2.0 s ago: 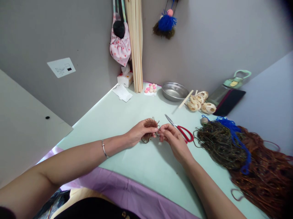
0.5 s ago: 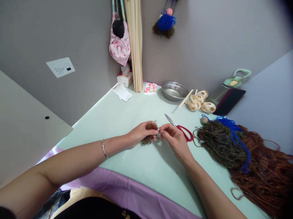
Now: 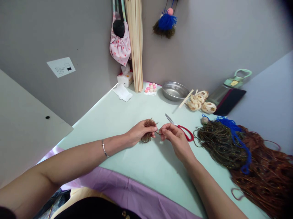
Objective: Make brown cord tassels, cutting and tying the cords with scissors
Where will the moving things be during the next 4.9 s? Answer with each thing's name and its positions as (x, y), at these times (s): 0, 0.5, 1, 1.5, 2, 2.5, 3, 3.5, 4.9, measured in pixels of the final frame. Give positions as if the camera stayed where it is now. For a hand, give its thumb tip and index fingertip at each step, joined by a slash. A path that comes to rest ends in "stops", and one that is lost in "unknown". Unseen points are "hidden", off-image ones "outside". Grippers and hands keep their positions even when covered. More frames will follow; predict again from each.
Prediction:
left hand: (160, 128)/(157, 128) (161, 130)/(157, 129) (161, 131)/(159, 133) (161, 132)/(159, 132) (160, 126)/(158, 127) (161, 130)/(159, 132) (161, 131)/(158, 132) (160, 131)/(157, 132) (163, 134)/(160, 134)
right hand: (161, 130)/(162, 132) (159, 129)/(159, 136) (160, 129)/(159, 132) (160, 130)/(161, 132) (165, 125)/(162, 128) (160, 129)/(160, 131) (159, 131)/(159, 131) (158, 131)/(158, 133) (164, 126)/(162, 131)

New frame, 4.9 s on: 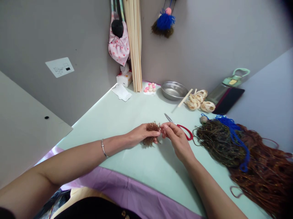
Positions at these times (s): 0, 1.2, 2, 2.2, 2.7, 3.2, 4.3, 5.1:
left hand: (163, 133)/(160, 133) (158, 125)/(156, 127) (160, 130)/(158, 131) (159, 129)/(157, 130) (159, 127)/(156, 130) (159, 123)/(155, 125) (162, 128)/(158, 131) (161, 130)/(158, 130)
right hand: (163, 125)/(161, 130) (153, 135)/(155, 140) (158, 131)/(159, 132) (158, 132)/(159, 134) (159, 132)/(159, 134) (158, 132)/(159, 134) (158, 132)/(160, 135) (166, 124)/(162, 128)

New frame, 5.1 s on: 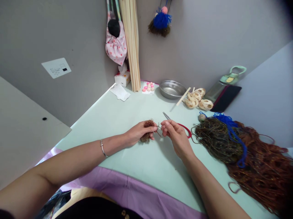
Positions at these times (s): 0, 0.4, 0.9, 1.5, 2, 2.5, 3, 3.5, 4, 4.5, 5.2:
left hand: (160, 128)/(157, 129) (152, 117)/(153, 124) (159, 128)/(156, 128) (160, 129)/(157, 129) (158, 125)/(155, 126) (159, 127)/(156, 128) (157, 128)/(155, 128) (160, 128)/(157, 131) (159, 129)/(157, 129) (156, 126)/(155, 126) (158, 128)/(156, 128)
right hand: (164, 122)/(161, 126) (157, 128)/(157, 136) (166, 121)/(162, 125) (158, 127)/(158, 131) (156, 131)/(157, 132) (158, 128)/(159, 130) (157, 130)/(158, 131) (158, 127)/(159, 135) (157, 127)/(159, 132) (157, 131)/(159, 132) (157, 129)/(159, 131)

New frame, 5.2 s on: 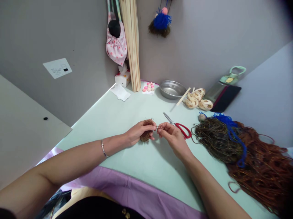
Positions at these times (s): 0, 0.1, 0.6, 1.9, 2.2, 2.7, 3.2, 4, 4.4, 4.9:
brown cord tassel: (146, 131) (147, 131) (147, 130) (148, 129) (148, 127) (152, 126) (147, 118) (147, 137) (148, 143) (151, 130)
left hand: (158, 128)/(156, 128) (158, 128)/(156, 128) (159, 126)/(156, 128) (153, 120)/(158, 122) (152, 118)/(156, 117) (154, 120)/(158, 119) (152, 118)/(150, 113) (164, 142)/(166, 136) (163, 134)/(160, 140) (157, 131)/(156, 130)
right hand: (157, 129)/(159, 131) (157, 130)/(159, 132) (159, 126)/(158, 130) (164, 124)/(165, 126) (165, 122)/(164, 131) (158, 127)/(161, 130) (150, 133)/(145, 137) (161, 133)/(162, 143) (176, 120)/(176, 131) (155, 134)/(158, 133)

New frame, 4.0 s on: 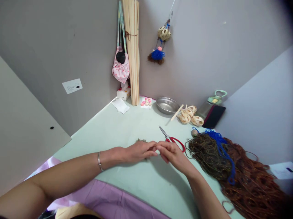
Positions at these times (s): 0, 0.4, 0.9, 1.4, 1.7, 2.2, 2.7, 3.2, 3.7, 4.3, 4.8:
brown cord tassel: (143, 150) (144, 155) (147, 142) (154, 134) (152, 136) (149, 143) (149, 143) (150, 139) (152, 135) (161, 136) (160, 141)
left hand: (159, 155)/(161, 150) (157, 147)/(155, 153) (153, 144)/(152, 143) (154, 141)/(154, 139) (149, 136)/(148, 135) (147, 132)/(146, 130) (149, 137)/(150, 131) (151, 140)/(151, 134) (154, 143)/(153, 139) (153, 141)/(153, 136) (155, 141)/(150, 145)
right hand: (156, 146)/(156, 156) (169, 135)/(169, 145) (151, 146)/(153, 146) (156, 138)/(159, 142) (155, 139)/(158, 141) (150, 142)/(153, 146) (151, 142)/(154, 144) (153, 140)/(156, 142) (154, 139)/(157, 141) (155, 138)/(153, 136) (152, 141)/(152, 134)

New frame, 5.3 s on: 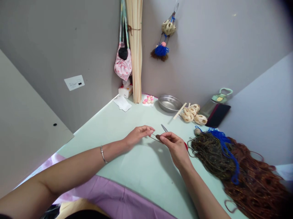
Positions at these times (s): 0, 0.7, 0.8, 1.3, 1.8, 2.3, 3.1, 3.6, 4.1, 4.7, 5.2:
brown cord tassel: (159, 137) (153, 139) (153, 139) (153, 134) (148, 126) (147, 125) (150, 128) (151, 132) (151, 130) (150, 131) (145, 136)
red-handled scissors: (168, 132) (168, 132) (168, 132) (168, 132) (167, 137) (161, 144) (162, 144) (160, 145) (160, 143) (160, 146) (157, 145)
left hand: (154, 131)/(152, 137) (148, 121)/(145, 131) (150, 125)/(146, 134) (153, 138)/(152, 141) (148, 128)/(148, 132) (149, 127)/(149, 133) (150, 129)/(150, 136) (152, 134)/(148, 140) (150, 129)/(152, 137) (151, 134)/(146, 138) (151, 134)/(143, 137)
right hand: (160, 137)/(161, 137) (154, 140)/(155, 140) (154, 140)/(156, 139) (165, 137)/(164, 136) (168, 140)/(169, 132) (157, 150)/(155, 136) (156, 146)/(152, 140) (154, 146)/(150, 142) (154, 145)/(151, 139) (153, 147)/(150, 142) (151, 146)/(150, 143)

